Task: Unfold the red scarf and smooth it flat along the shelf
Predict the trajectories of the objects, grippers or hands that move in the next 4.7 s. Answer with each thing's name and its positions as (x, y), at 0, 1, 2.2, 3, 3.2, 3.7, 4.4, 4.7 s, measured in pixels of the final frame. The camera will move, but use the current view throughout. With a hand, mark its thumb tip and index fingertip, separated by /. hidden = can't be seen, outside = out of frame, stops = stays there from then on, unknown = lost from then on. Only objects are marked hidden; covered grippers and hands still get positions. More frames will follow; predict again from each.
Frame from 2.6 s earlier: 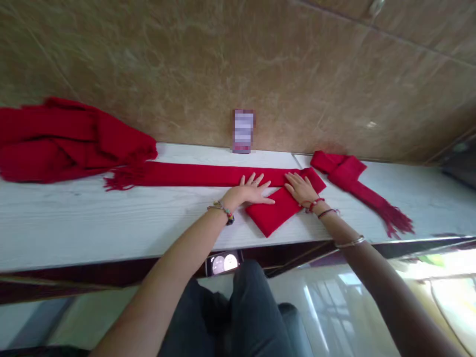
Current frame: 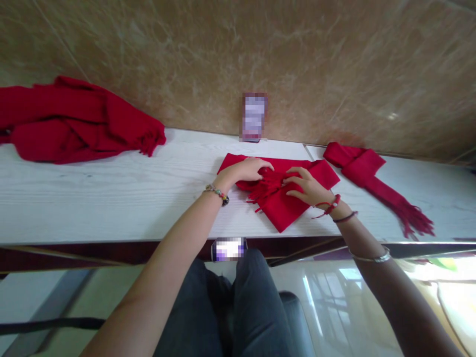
red fringed scarf: (279, 186) (281, 185) (270, 176) (293, 177) (291, 185) (271, 180) (261, 170) (261, 170)
left hand: (259, 177)/(275, 173) (274, 158)/(273, 156) (252, 166)/(253, 166) (260, 167)/(264, 166) (261, 162)/(257, 161) (237, 159)/(242, 148) (242, 166)/(245, 155) (253, 191)/(253, 177)
right hand: (286, 191)/(281, 186) (280, 165)/(277, 165) (278, 180)/(273, 180) unknown

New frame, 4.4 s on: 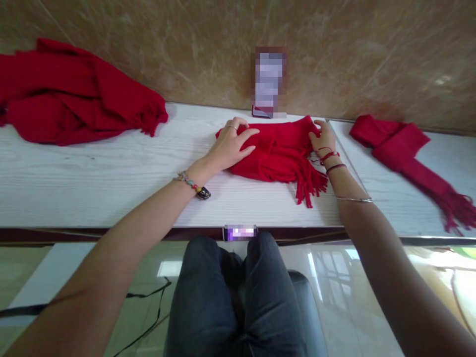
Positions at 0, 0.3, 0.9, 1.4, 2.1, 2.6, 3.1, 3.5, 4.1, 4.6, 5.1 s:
red fringed scarf: (274, 151) (274, 151) (275, 154) (274, 152) (276, 154) (273, 152) (272, 152) (270, 152) (272, 154) (272, 154) (263, 151)
left hand: (254, 146)/(257, 134) (266, 175)/(265, 159) (263, 173)/(268, 152) (249, 178)/(270, 164) (244, 172)/(275, 152) (262, 182)/(271, 159) (252, 163)/(261, 158) (249, 160)/(259, 159) (250, 164)/(265, 155) (258, 181)/(267, 163) (241, 162)/(237, 155)
right hand: (310, 134)/(310, 122) (300, 135)/(301, 121) (283, 148)/(272, 139) (288, 147)/(278, 138) (292, 145)/(279, 139) (296, 148)/(283, 138) (288, 154)/(277, 146) (293, 147)/(282, 146) (297, 136)/(284, 132) (304, 139)/(291, 136) (272, 172)/(268, 172)

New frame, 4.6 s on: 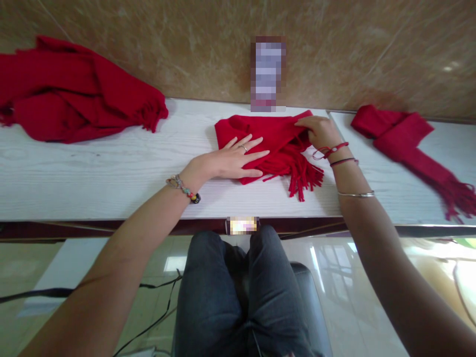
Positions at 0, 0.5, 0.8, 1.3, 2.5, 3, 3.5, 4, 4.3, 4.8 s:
red fringed scarf: (272, 147) (263, 144) (263, 141) (263, 140) (264, 139) (272, 139) (273, 140) (285, 138) (268, 155) (269, 155)
left hand: (259, 173)/(268, 156) (242, 155)/(237, 149) (230, 166)/(230, 157) (226, 159)/(223, 154) (225, 140)/(227, 138) (226, 130)/(228, 132) (232, 125)/(234, 122) (248, 142)/(252, 106) (235, 153)/(251, 136) (244, 134)/(248, 122)
right hand: (304, 131)/(291, 129) (272, 164)/(269, 165) (273, 185)/(260, 166) (270, 165)/(264, 162) (276, 164)/(268, 158) (311, 131)/(299, 123) (307, 138)/(293, 130) (316, 123)/(307, 115) (298, 186)/(280, 178) (281, 151)/(277, 135)

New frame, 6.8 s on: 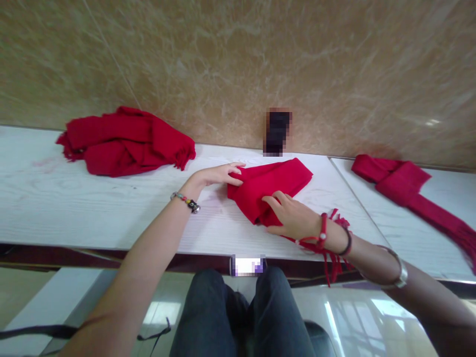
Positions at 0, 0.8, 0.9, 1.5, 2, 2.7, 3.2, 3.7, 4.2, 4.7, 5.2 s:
red fringed scarf: (271, 188) (274, 188) (274, 188) (280, 187) (281, 182) (282, 189) (283, 188) (283, 190) (271, 188) (268, 188) (267, 185)
left hand: (242, 185)/(242, 185) (238, 165)/(238, 152) (237, 165)/(238, 152) (247, 183)/(256, 172) (249, 192)/(261, 176) (240, 178)/(261, 176) (230, 183)/(256, 181) (266, 205)/(268, 186) (247, 184)/(263, 174) (242, 184)/(261, 174) (239, 183)/(259, 170)
right hand: (268, 223)/(263, 203) (278, 151)/(280, 137) (275, 150)/(279, 137) (279, 221)/(274, 209) (294, 204)/(281, 198) (286, 200)/(279, 185) (298, 197)/(285, 191) (307, 170)/(310, 163) (303, 178)/(294, 170) (308, 173)/(295, 165) (300, 179)/(286, 168)

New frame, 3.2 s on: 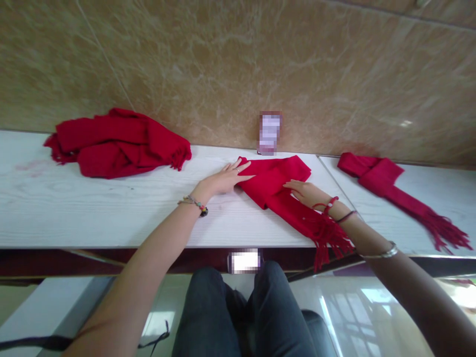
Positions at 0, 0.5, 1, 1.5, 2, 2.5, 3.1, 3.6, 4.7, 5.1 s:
red fringed scarf: (277, 184) (277, 186) (266, 184) (262, 185) (261, 181) (260, 184) (261, 185) (257, 186) (267, 194) (270, 193)
left hand: (227, 181)/(251, 178) (262, 200)/(263, 182) (243, 181)/(257, 171) (238, 182)/(256, 171) (235, 180)/(254, 167) (224, 190)/(251, 188) (256, 180)/(257, 169) (246, 171)/(247, 165) (257, 205)/(268, 190) (258, 199)/(268, 193)
right hand: (291, 191)/(279, 187) (298, 167)/(301, 161) (295, 174)/(286, 167) (299, 169)/(287, 162) (292, 175)/(279, 166) (293, 182)/(279, 180) (272, 171)/(271, 167) (276, 164)/(275, 165) (295, 167)/(298, 171) (299, 169)/(295, 165)

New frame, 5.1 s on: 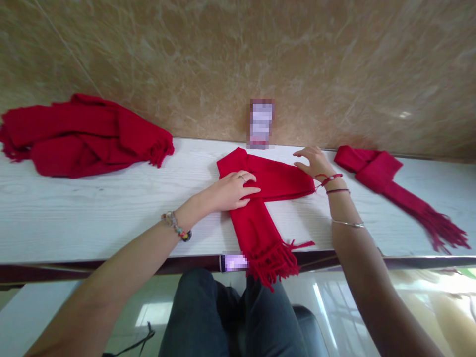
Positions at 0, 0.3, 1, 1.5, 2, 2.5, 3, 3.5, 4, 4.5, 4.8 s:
red fringed scarf: (260, 192) (261, 192) (260, 190) (259, 192) (259, 191) (261, 191) (264, 197) (261, 195) (263, 200) (271, 193) (276, 186)
left hand: (247, 200)/(259, 193) (247, 192)/(254, 190) (245, 188)/(254, 183) (233, 198)/(262, 182) (247, 186)/(257, 178) (253, 195)/(255, 179) (237, 175)/(236, 161) (231, 173)/(229, 164) (239, 185)/(241, 171) (252, 212)/(267, 205) (262, 197)/(275, 200)
right hand: (292, 166)/(289, 161) (279, 196)/(271, 189) (292, 184)/(287, 185) (308, 190)/(288, 187) (298, 180)/(284, 173) (294, 175)/(291, 164) (293, 165)/(298, 153) (295, 163)/(300, 151) (261, 195)/(251, 183) (273, 178)/(266, 168) (279, 173)/(274, 164)

